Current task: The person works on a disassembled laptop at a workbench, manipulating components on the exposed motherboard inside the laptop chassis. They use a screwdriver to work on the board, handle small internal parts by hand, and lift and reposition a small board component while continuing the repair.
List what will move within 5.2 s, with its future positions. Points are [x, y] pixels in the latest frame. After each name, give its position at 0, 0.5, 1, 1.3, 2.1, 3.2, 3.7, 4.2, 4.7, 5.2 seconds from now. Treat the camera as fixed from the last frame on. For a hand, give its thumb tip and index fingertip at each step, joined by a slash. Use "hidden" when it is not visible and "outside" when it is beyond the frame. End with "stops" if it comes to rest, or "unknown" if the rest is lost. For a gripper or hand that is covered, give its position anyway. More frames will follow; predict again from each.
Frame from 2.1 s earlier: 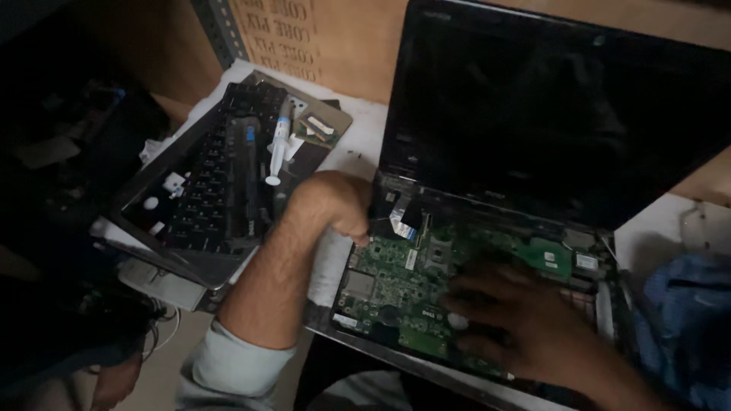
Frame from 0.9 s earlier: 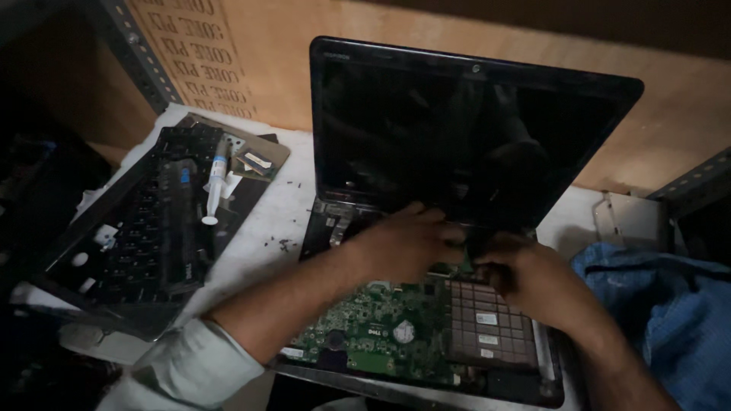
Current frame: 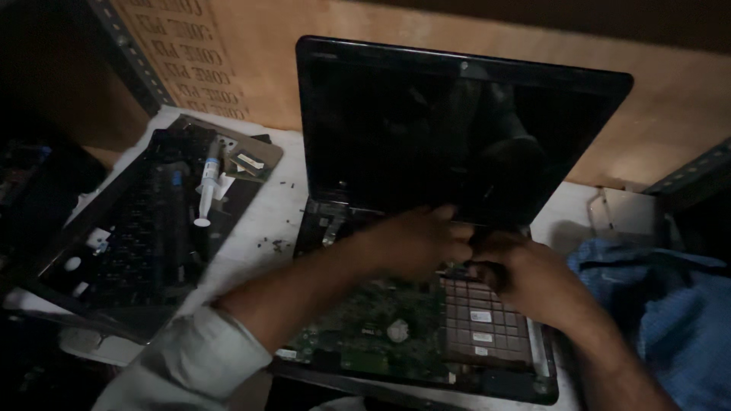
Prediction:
left hand: [438, 267]/[455, 263] [453, 269]/[450, 264] [427, 262]/[430, 256] [414, 260]/[429, 258] [415, 251]/[419, 250] [413, 263]/[426, 259] [414, 264]/[431, 257] [430, 255]/[427, 253] [432, 252]/[420, 253] [439, 252]/[429, 254]
right hand: [472, 278]/[465, 258] [494, 280]/[475, 260] [487, 262]/[482, 256] [480, 255]/[481, 257] [474, 259]/[473, 260] [473, 257]/[479, 256] [489, 241]/[492, 250] [500, 233]/[494, 229] [491, 236]/[495, 238] [488, 239]/[491, 240]

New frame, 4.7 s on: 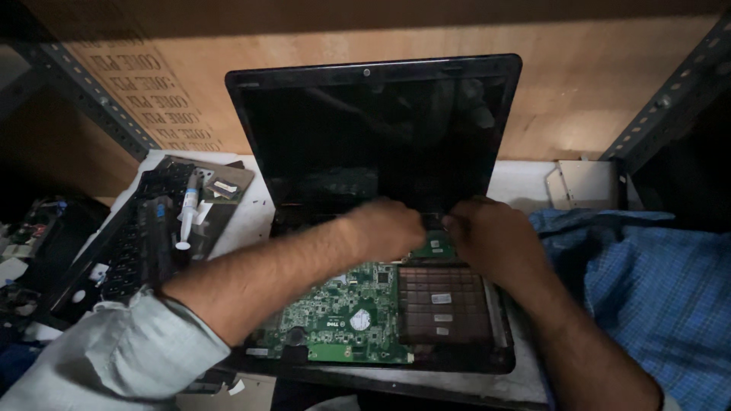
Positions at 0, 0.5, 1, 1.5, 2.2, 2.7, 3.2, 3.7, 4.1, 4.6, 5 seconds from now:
left hand: [401, 246]/[392, 248] [408, 245]/[401, 248] [397, 249]/[399, 242] [402, 254]/[416, 238] [393, 251]/[398, 249] [372, 254]/[381, 234] [331, 249]/[344, 225] [331, 287]/[349, 239] [318, 265]/[337, 226] [318, 263]/[324, 244] [321, 258]/[324, 242]
right hand: [448, 222]/[456, 224] [445, 225]/[453, 226] [440, 231]/[452, 236] [436, 248]/[431, 239] [433, 284]/[402, 262] [419, 280]/[391, 260] [421, 280]/[395, 254] [396, 300]/[376, 267] [412, 277]/[395, 241] [416, 270]/[404, 247] [358, 290]/[335, 271]

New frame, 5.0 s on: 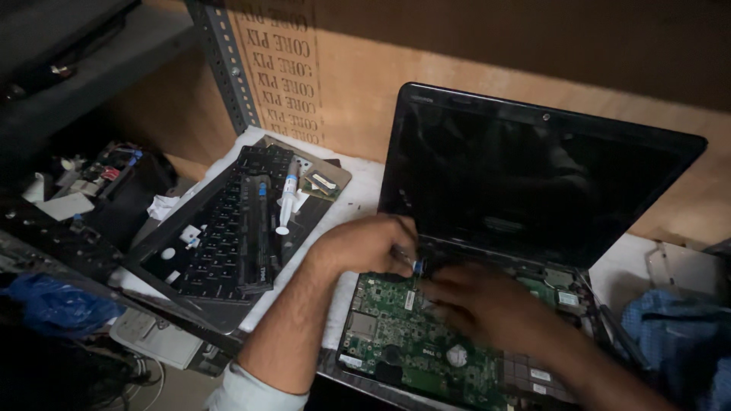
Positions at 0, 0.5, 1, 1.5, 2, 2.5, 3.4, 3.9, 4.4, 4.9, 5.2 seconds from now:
white ribbon cable with blue tab: [408, 261] [405, 272] [407, 265] [407, 273] [408, 273] [409, 272] [406, 271] [407, 271] [407, 274] stops
left hand: [407, 277]/[413, 262] [398, 278]/[408, 272] [396, 289]/[405, 274] [398, 294]/[405, 284] [395, 292]/[403, 284] [398, 293]/[403, 286] stops
right hand: [441, 320]/[419, 294] [441, 315]/[425, 298] [440, 321]/[420, 295] [438, 320]/[417, 295] [439, 321]/[418, 296] [438, 321]/[416, 293] [438, 320]/[414, 295] [439, 317]/[414, 273] [440, 319]/[413, 274] [436, 316]/[412, 271] [438, 317]/[414, 277]

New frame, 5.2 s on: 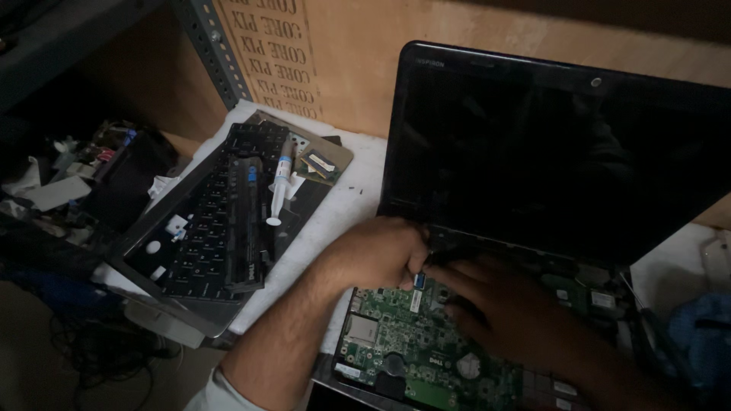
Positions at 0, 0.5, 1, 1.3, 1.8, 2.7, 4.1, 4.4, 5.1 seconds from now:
white ribbon cable with blue tab: [416, 279] [416, 277] [417, 279] [416, 280] [416, 281] [412, 270] [406, 264] stops
left hand: [408, 286]/[411, 277] [396, 279]/[407, 277] [393, 280]/[407, 278] [395, 275]/[400, 277] [395, 274]/[407, 277] [403, 283]/[413, 268] [393, 259]/[386, 253] [390, 275]/[387, 259] [389, 277]/[385, 262]
right hand: [449, 316]/[423, 269] [447, 311]/[424, 268] [445, 316]/[429, 272] [452, 317]/[431, 284] [455, 321]/[429, 287] [446, 309]/[429, 281] [453, 326]/[429, 282] stops

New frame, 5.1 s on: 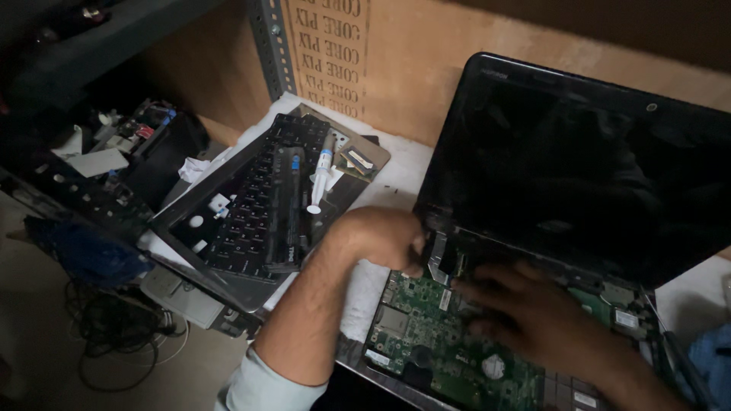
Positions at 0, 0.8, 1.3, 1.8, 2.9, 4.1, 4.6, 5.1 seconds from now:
left hand: [414, 277]/[410, 262] [401, 268]/[408, 262] [402, 270]/[407, 259] [402, 273]/[405, 256] [394, 269]/[402, 263] [391, 269]/[403, 265] [396, 263]/[399, 256] [395, 271]/[398, 263]

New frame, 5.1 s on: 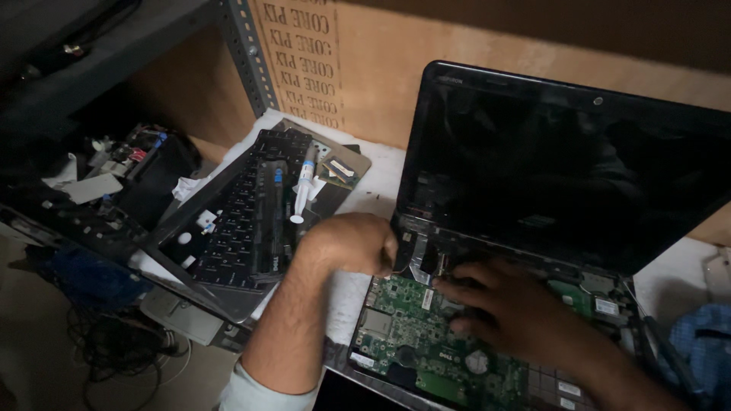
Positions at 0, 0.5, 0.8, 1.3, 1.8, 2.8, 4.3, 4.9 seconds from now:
left hand: [383, 275]/[386, 267] [381, 274]/[388, 269] [393, 270]/[390, 259] [439, 259]/[443, 244] [429, 248]/[439, 243] [443, 271]/[436, 254] [431, 253]/[440, 249] [439, 261]/[440, 249]
right hand: [455, 331]/[434, 286] [453, 331]/[433, 288] [457, 330]/[438, 291] [490, 267]/[476, 249] [460, 298]/[435, 263] [463, 284]/[454, 257] [465, 286]/[448, 269] [474, 285]/[453, 266]

